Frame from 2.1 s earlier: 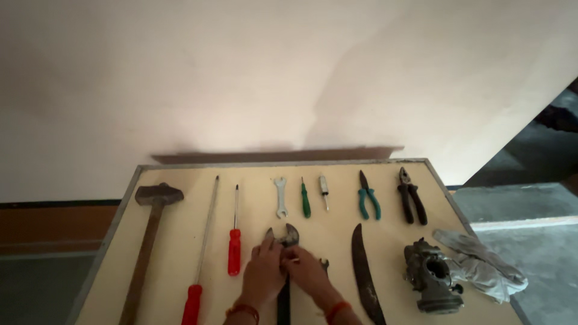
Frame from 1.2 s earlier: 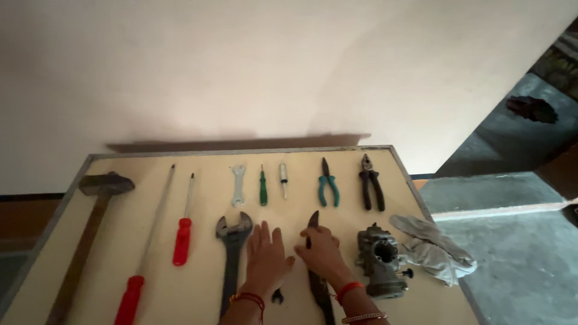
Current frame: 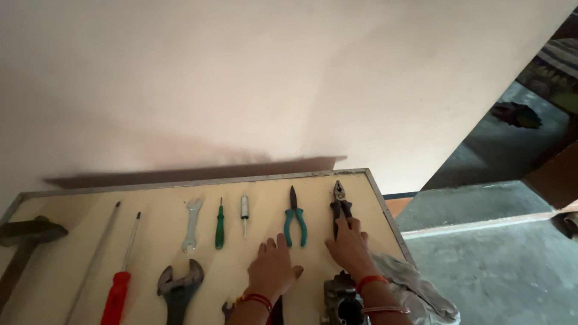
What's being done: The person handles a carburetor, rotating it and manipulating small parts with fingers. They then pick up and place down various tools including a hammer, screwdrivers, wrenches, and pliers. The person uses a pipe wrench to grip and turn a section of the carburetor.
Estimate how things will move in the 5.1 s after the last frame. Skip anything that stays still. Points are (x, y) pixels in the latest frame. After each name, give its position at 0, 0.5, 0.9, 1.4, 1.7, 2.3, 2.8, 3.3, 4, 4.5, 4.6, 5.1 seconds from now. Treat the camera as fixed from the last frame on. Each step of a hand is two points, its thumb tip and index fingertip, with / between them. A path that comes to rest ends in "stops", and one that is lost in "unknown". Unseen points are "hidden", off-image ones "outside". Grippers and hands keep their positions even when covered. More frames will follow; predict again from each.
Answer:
black-handled combination pliers: (341, 208) (341, 207) (346, 209) (325, 211) (333, 211) (336, 208) (339, 213) stops
left hand: (303, 271)/(278, 242) (299, 256)/(271, 232) (298, 261)/(269, 234) (302, 257)/(269, 233) (301, 258)/(268, 230) (302, 255)/(267, 221) (300, 259)/(265, 225) (300, 261)/(267, 227) (294, 255)/(271, 225) (283, 249)/(273, 229) stops
right hand: (327, 243)/(339, 219) (334, 236)/(344, 224) (338, 219)/(346, 231) (336, 221)/(327, 226) (350, 222)/(339, 228) (319, 234)/(355, 225) (331, 241)/(351, 233) (333, 237)/(356, 233) (291, 243)/(303, 226) (282, 245)/(304, 229) (281, 246)/(304, 231) (268, 238)/(280, 228)

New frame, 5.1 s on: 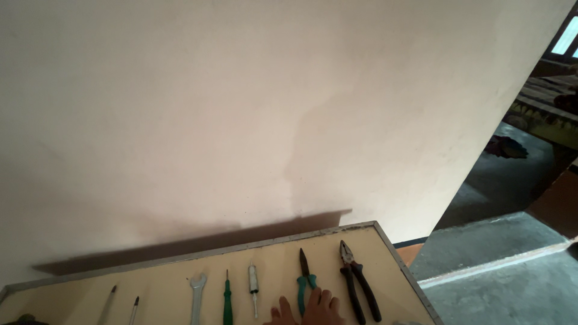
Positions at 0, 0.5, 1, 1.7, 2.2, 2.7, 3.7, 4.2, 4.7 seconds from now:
teal needle-nose pliers: (307, 281) (307, 281) (307, 281) (298, 290) (298, 292) stops
left hand: (290, 324)/(276, 301) (291, 323)/(275, 297) outside/(272, 300) outside/(277, 316) outside/(280, 323) outside outside outside outside
right hand: (276, 317)/(288, 301) (269, 320)/(275, 302) (296, 318)/(317, 298) (305, 305)/(300, 308) (311, 313)/(315, 305) outside/(319, 315) outside outside outside

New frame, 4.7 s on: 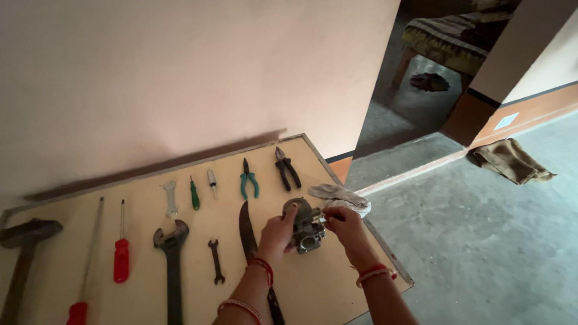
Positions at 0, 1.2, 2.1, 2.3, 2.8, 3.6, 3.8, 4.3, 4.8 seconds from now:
metal carburetor: (305, 227) (294, 229) (294, 228) (295, 226) (293, 225) (291, 226) stops
left hand: (295, 203)/(295, 229) (306, 217)/(281, 205) (314, 222)/(287, 207) (315, 222)/(288, 207) (311, 225)/(283, 206) (307, 232)/(279, 208) (307, 230)/(279, 206) (301, 233)/(281, 211) (288, 267)/(255, 243)
right hand: (329, 217)/(323, 211) (321, 224)/(315, 219) (324, 220)/(321, 208) (318, 214)/(320, 200) (305, 215)/(307, 199) (298, 218)/(294, 207) (295, 217)/(292, 209) (288, 226)/(290, 209) (285, 233)/(289, 209)

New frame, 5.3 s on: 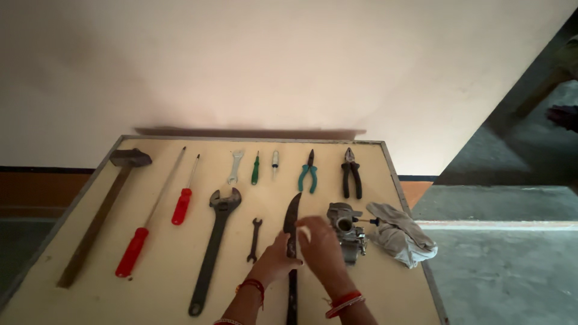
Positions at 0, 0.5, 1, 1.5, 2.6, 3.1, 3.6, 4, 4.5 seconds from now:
left hand: (303, 264)/(287, 233) (270, 254)/(274, 236) (256, 264)/(261, 246) (255, 269)/(260, 248) (236, 234)/(223, 217) (220, 237)/(222, 225) (217, 236)/(222, 220) (217, 235)/(210, 216) (216, 233)/(211, 227)
right hand: (300, 231)/(298, 224) (283, 267)/(287, 246) (279, 265)/(283, 245) (278, 271)/(287, 245) (248, 243)/(261, 232) (253, 237)/(261, 227) (256, 237)/(263, 232) (250, 234)/(258, 230) (249, 237)/(260, 230)

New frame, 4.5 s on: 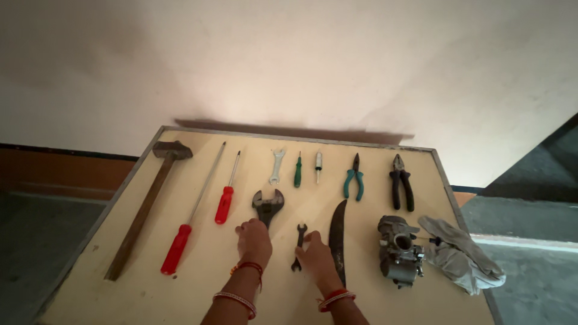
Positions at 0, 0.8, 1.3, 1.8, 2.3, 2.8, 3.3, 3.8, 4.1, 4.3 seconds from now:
large adjustable wrench: (258, 246) (258, 246) (255, 247) (257, 253) (262, 252) (263, 252) (271, 254) stops
left hand: (260, 238)/(254, 230) (270, 234)/(257, 229) (257, 226)/(265, 233) (262, 228)/(266, 243) (264, 227)/(260, 240) (265, 225)/(261, 241) (267, 235)/(262, 238) (277, 258)/(257, 242) stops
right hand: (297, 247)/(307, 239) (293, 247)/(305, 239) (294, 252)/(306, 241) (295, 252)/(306, 240) (296, 251)/(306, 240) (297, 252)/(307, 241) (297, 254)/(309, 242) (290, 257)/(308, 251) (288, 262)/(308, 252) (285, 265)/(310, 253)

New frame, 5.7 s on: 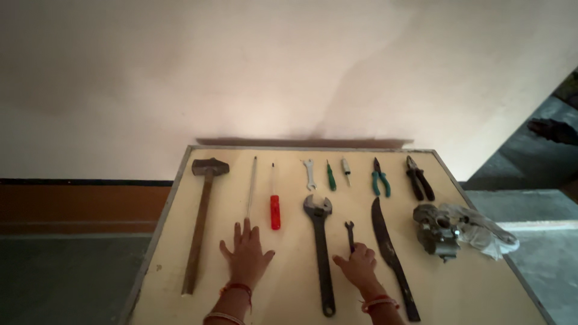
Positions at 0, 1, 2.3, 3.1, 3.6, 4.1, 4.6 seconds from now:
long red-handled screwdriver: (247, 222) (251, 216) (250, 211) stops
left hand: (271, 255)/(256, 230) (271, 242)/(249, 205) (250, 214)/(247, 215) (271, 219)/(249, 205) (272, 218)/(249, 204) (282, 218)/(265, 218) (282, 210)/(270, 214)
right hand: (334, 258)/(358, 245) (286, 247)/(286, 224) (268, 220)/(283, 219) (272, 226)/(282, 229) (271, 227)/(282, 233) (272, 236)/(282, 228) (274, 236)/(280, 233)

